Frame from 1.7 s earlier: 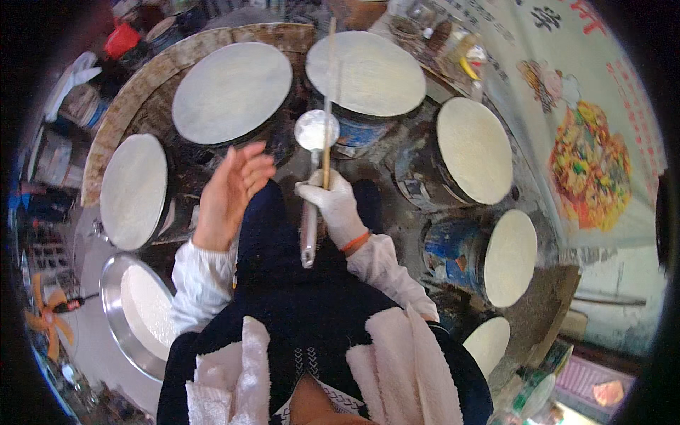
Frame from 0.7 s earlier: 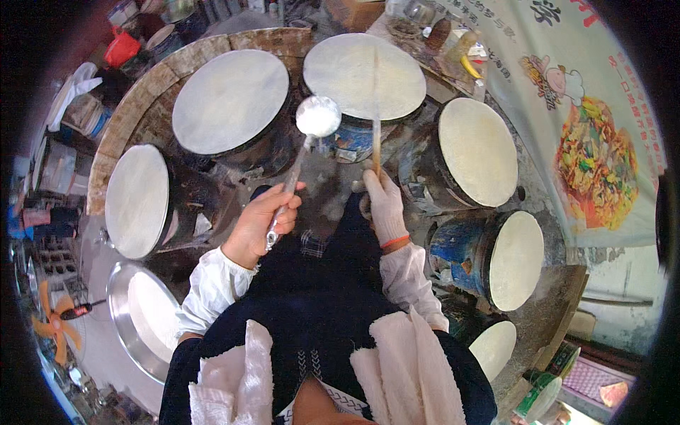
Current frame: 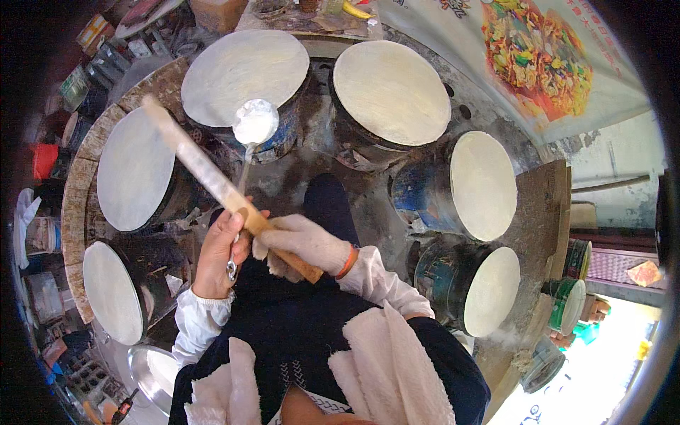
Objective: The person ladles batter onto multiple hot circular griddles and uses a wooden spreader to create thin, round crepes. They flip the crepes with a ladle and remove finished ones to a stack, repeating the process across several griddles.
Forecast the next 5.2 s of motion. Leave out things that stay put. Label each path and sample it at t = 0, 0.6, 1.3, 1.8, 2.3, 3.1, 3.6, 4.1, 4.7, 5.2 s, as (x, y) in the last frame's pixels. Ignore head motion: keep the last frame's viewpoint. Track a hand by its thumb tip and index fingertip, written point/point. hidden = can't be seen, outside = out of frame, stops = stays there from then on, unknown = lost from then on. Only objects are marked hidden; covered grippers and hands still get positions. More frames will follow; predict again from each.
metal ladle: (245, 170) (235, 158) (238, 148) (245, 151) (261, 154) (290, 158) (283, 157) (286, 159) (284, 165) (291, 170)
flat wooden spreader: (228, 194) (224, 209) (226, 202) (232, 204) (247, 207) (451, 157) (436, 147) (440, 157) (434, 158) (440, 173)
left hand: (237, 212)/(249, 199) (229, 205)/(238, 190) (232, 194)/(240, 180) (236, 197)/(245, 182) (252, 203)/(258, 185) (273, 186)/(289, 181) (266, 183)/(282, 179) (266, 184)/(283, 181) (266, 189)/(284, 186) (271, 194)/(290, 191)
right hand: (264, 235)/(264, 254) (345, 127)/(362, 131) (434, 133)/(427, 134) (409, 143)/(397, 159) (295, 165)/(282, 185) (439, 188)/(445, 178) (431, 177)/(439, 169) (434, 193)/(440, 183) (436, 204)/(435, 194) (432, 211)/(442, 199)

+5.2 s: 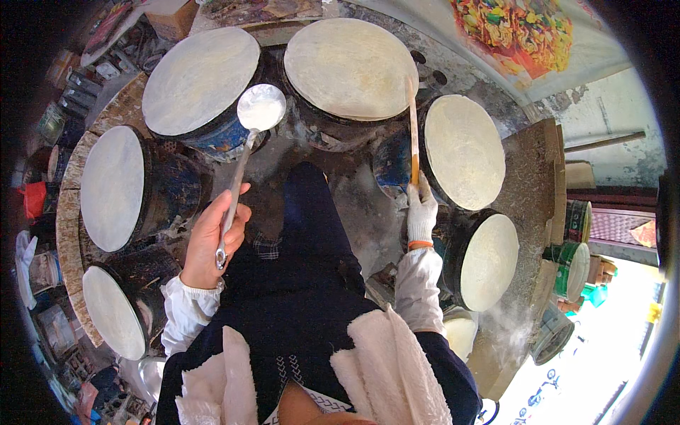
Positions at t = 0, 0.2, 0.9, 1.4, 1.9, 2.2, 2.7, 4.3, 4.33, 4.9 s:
metal ladle: (241, 165) (240, 164) (241, 163) (272, 141) (338, 108) (333, 101) (280, 104) (178, 247) (172, 252) (152, 366)
flat wooden spreader: (414, 143) (406, 127) (402, 127) (400, 134) (389, 156) (381, 159) (391, 152) (162, 255) (154, 273) (179, 383)
left hand: (223, 192)/(245, 186) (220, 193)/(243, 187) (223, 192)/(245, 186) (257, 170)/(275, 162) (336, 126)/(336, 134) (332, 118)/(334, 125) (275, 116)/(291, 117) (180, 280)/(196, 266) (178, 285)/(193, 272) (176, 378)/(171, 363)
right hand: (411, 184)/(421, 171) (407, 165)/(418, 152) (410, 168)/(415, 156) (403, 187)/(412, 172) (401, 213)/(412, 194) (394, 216)/(403, 197) (396, 214)/(405, 197) (226, 282)/(206, 244) (222, 292)/(199, 254) (183, 321)/(166, 306)

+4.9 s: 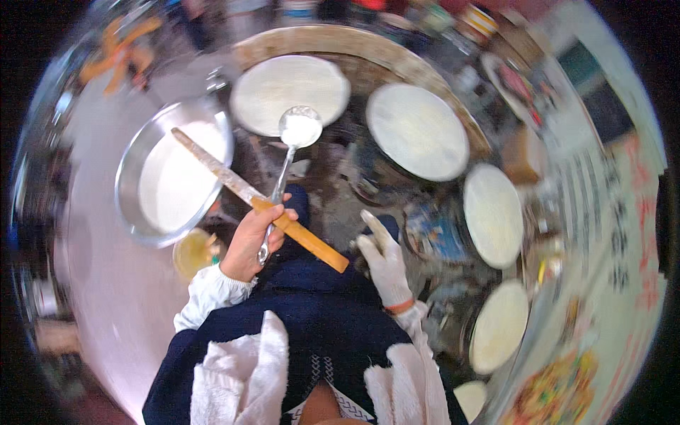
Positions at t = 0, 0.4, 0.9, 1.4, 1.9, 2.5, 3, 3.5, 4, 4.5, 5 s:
metal ladle: (286, 170) (184, 199) (183, 177) (182, 173) (184, 173) (186, 171) (186, 171) (241, 158) (297, 253) (297, 308) (303, 328)
flat wooden spreader: (260, 204) (182, 232) (181, 207) (180, 201) (182, 202) (183, 200) (184, 201) (218, 189) (260, 246) (261, 286) (266, 307)
thin round crepe: (289, 96) (289, 96) (289, 96) (289, 96) (289, 96) (281, 91) (266, 80) (416, 121) outside outside outside
left hand: (276, 207)/(286, 198) (189, 223)/(196, 215) (183, 199)/(192, 191) (181, 195)/(190, 189) (183, 195)/(192, 189) (183, 194)/(192, 188) (185, 194)/(193, 188) (227, 187)/(240, 182) (266, 247)/(283, 253) (268, 292)/(287, 293) (276, 314)/(292, 315)
right hand: (359, 241)/(364, 216) (314, 237)/(310, 223) (298, 146)/(304, 132) (298, 136)/(297, 133) (300, 142)/(296, 121) (292, 127)/(289, 121) (281, 75)/(282, 72) (475, 159)/(476, 162) outside (172, 395)/(172, 396) (183, 398)/(187, 398)

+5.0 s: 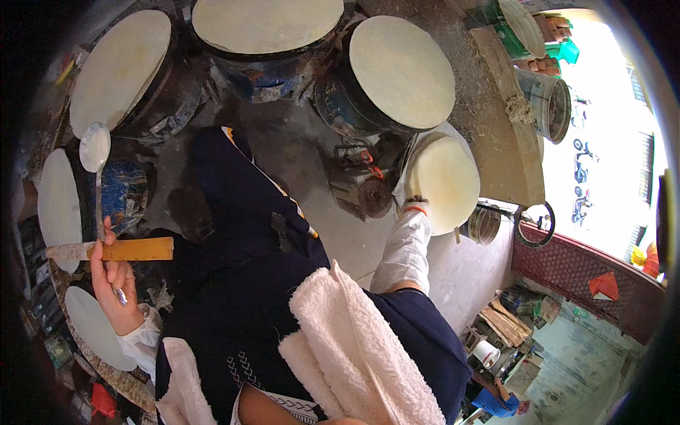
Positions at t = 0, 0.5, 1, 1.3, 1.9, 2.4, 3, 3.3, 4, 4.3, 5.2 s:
metal ladle: (99, 200) (89, 217) (61, 292) (115, 334) (249, 349) (234, 330) (199, 341) outside (191, 405) (117, 409) (116, 402)
flat wooden spreader: (109, 251) (107, 261) (73, 313) (80, 318) (138, 331) (176, 345) (161, 363) (160, 419) (140, 379) (70, 335) (72, 309)
left hand: (96, 243)/(103, 218) (94, 256)/(99, 236) (68, 279)/(71, 271) (109, 321)/(113, 309) (257, 339)/(263, 334) (246, 330)/(251, 325) (198, 334)/(193, 327) (192, 411)/(190, 405) (194, 403)/(185, 396) (123, 409)/(114, 399) (117, 382)/(122, 394)
right hand: (424, 200)/(421, 196) (372, 161)/(361, 166) (84, 265)/(63, 266) (73, 263)/(73, 277) (117, 315)/(128, 323) (155, 336)/(159, 331) (164, 364)/(167, 363) (150, 410)/(159, 416) (127, 348)/(124, 363) (66, 322)/(68, 320) (79, 298)/(78, 296)

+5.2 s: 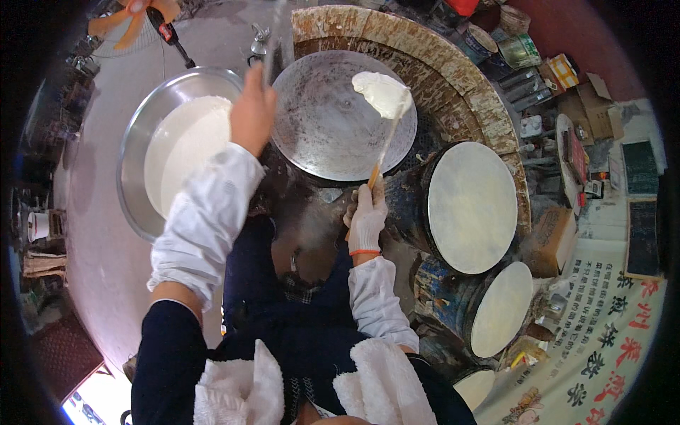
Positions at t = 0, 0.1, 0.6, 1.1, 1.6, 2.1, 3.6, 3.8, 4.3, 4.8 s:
metal ladle: (273, 45) (239, 40) (206, 183) (218, 218) (214, 218) (213, 219) (216, 223) (218, 220) (213, 222) (209, 223)
flat wooden spreader: (385, 152) (387, 160) (389, 133) (366, 117) (369, 109) (386, 103) (334, 145) (390, 145) (289, 141) (270, 117)
left hand: (269, 92)/(260, 70) (247, 81)/(241, 66) (229, 211)/(228, 223) (236, 257)/(240, 255) (235, 255)/(239, 252) (234, 256)/(238, 252) (238, 259)/(241, 256) (239, 258)/(242, 255) (235, 259)/(238, 256) (230, 257)/(234, 255)
right hand: (364, 187)/(372, 176) (369, 187)/(380, 174) (374, 171)/(388, 156) (357, 151)/(363, 142) (361, 137)/(363, 130) (388, 125)/(390, 121) (375, 178)/(373, 160) (385, 163)/(384, 154) (286, 172)/(287, 173) (265, 147)/(264, 146)

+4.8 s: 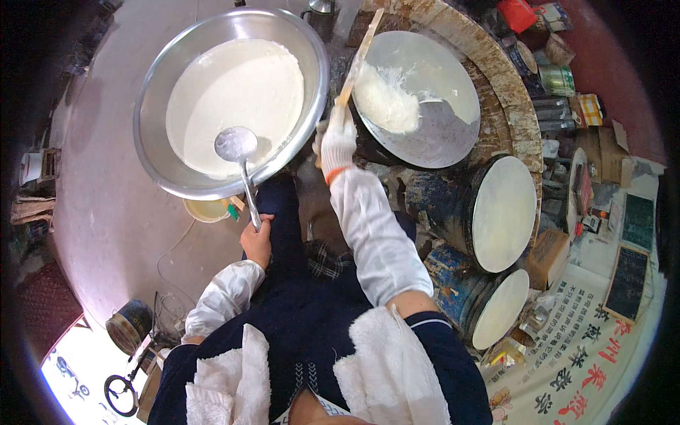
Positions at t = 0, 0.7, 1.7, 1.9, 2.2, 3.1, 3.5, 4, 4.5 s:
metal ladle: (245, 178) (251, 175) (269, 173) (269, 172) (271, 171) (349, 191) (365, 194) (379, 124) (400, 139)
flat wooden spreader: (351, 80) (363, 133) (412, 187) (448, 165) (441, 165) (412, 122) (454, 150) (441, 140) (415, 138)
left hand: (265, 219)/(269, 217) (269, 217)/(273, 216) (285, 215)/(284, 212) (283, 214)/(282, 211) (286, 214)/(285, 212) (344, 233)/(345, 239) (350, 231)/(355, 222) (371, 145)/(376, 145) (397, 150)/(399, 156)
right hand: (340, 109)/(333, 107) (356, 179)/(350, 172) (416, 221)/(418, 206) (441, 213)/(441, 197) (440, 206)/(444, 192) (418, 151)/(418, 145) (438, 181)/(443, 171) (439, 161)/(441, 150) (403, 178)/(407, 161)

